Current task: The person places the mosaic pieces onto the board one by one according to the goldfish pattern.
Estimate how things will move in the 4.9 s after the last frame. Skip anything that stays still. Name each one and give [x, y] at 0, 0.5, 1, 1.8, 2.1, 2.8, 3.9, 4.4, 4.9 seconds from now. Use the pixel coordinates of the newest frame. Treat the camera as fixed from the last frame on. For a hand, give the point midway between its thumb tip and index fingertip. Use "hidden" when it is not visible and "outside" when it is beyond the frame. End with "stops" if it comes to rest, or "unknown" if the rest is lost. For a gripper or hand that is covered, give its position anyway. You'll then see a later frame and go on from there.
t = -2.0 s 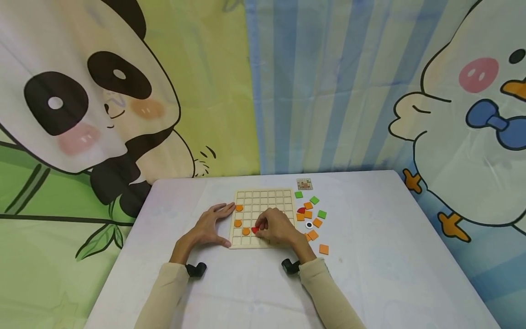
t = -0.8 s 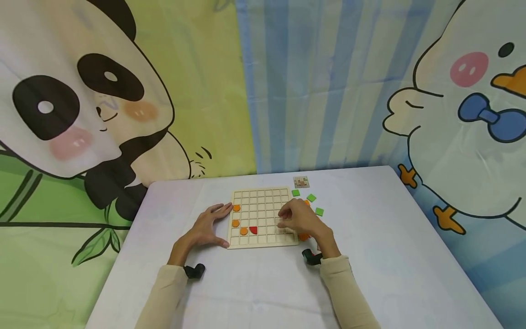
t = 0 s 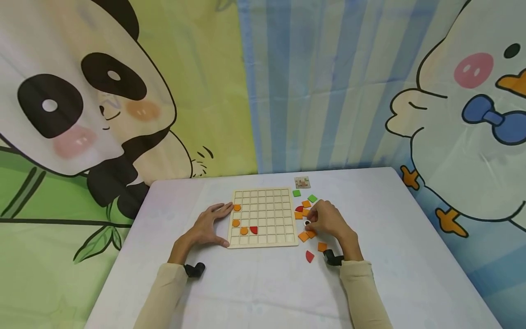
black and white eye piece: [307, 223] [308, 222] [307, 221] [299, 217] [292, 219] [277, 220] [262, 220] [259, 221] [256, 221]
right hand: [305, 226] [305, 226] [305, 223] [297, 220] [289, 221] [275, 223] [260, 222] [256, 222] [253, 222]

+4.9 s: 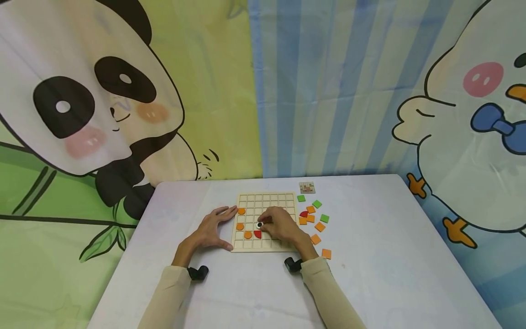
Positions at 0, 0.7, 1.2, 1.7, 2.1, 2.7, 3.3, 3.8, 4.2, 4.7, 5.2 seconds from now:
orange square piece: [320, 227] [320, 227] [320, 227] [320, 227] hidden hidden [320, 227] [320, 226] [318, 225] [307, 223] [291, 221]
right hand: [257, 225] [256, 226] [257, 226] [270, 222] [290, 219] [312, 223] [319, 230] [318, 230] [316, 227] [305, 226] [290, 222]

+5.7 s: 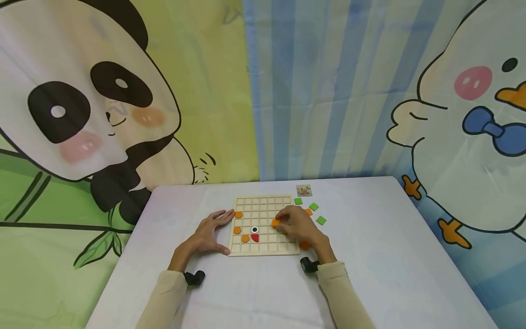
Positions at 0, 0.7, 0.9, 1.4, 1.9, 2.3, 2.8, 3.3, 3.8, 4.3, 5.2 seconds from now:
orange square piece: [275, 223] [261, 220] [259, 219] [256, 221] stops
right hand: [274, 225] [258, 222] [256, 221] [254, 222] [255, 221] [253, 222] [259, 217] [280, 213] [299, 214] stops

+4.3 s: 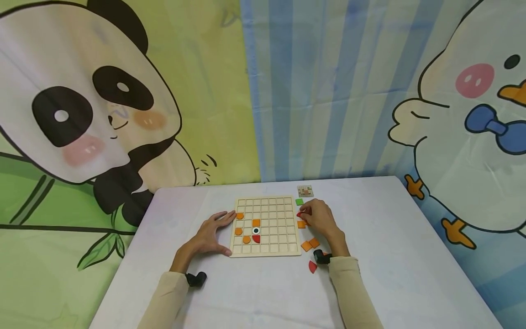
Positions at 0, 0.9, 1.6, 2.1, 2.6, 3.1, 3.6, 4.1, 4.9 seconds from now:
red quarter-circle piece: [301, 216] [301, 214] [301, 213] [289, 213] [274, 213] [261, 212] [257, 215] stops
right hand: [299, 215] [301, 215] [300, 216] [288, 215] [273, 215] [259, 213] [256, 214] [254, 215] [266, 211]

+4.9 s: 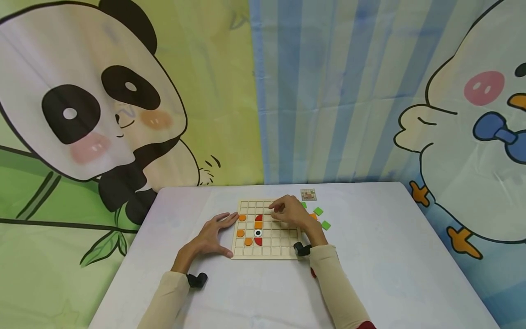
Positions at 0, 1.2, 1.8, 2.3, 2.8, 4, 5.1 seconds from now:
orange square piece: hidden [311, 225] [312, 226] [310, 224] [298, 224] [272, 240] [268, 241]
right hand: [269, 213] [312, 226] [312, 228] [310, 227] [297, 228] [272, 243] [267, 244]

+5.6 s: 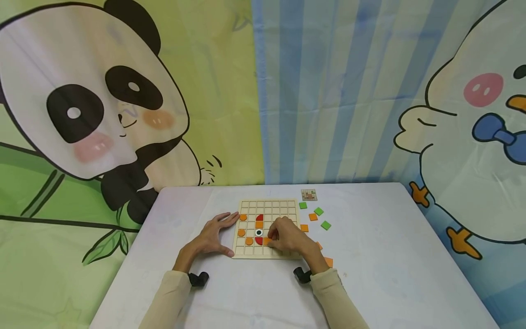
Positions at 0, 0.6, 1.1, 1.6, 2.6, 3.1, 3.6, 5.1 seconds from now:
orange square piece: [304, 228] [304, 228] [304, 228] [304, 228] [306, 228] [303, 226] [290, 228] [269, 232]
right hand: [266, 244] [275, 238] [300, 229] [305, 230] [307, 230] [303, 230] [290, 232] [269, 235]

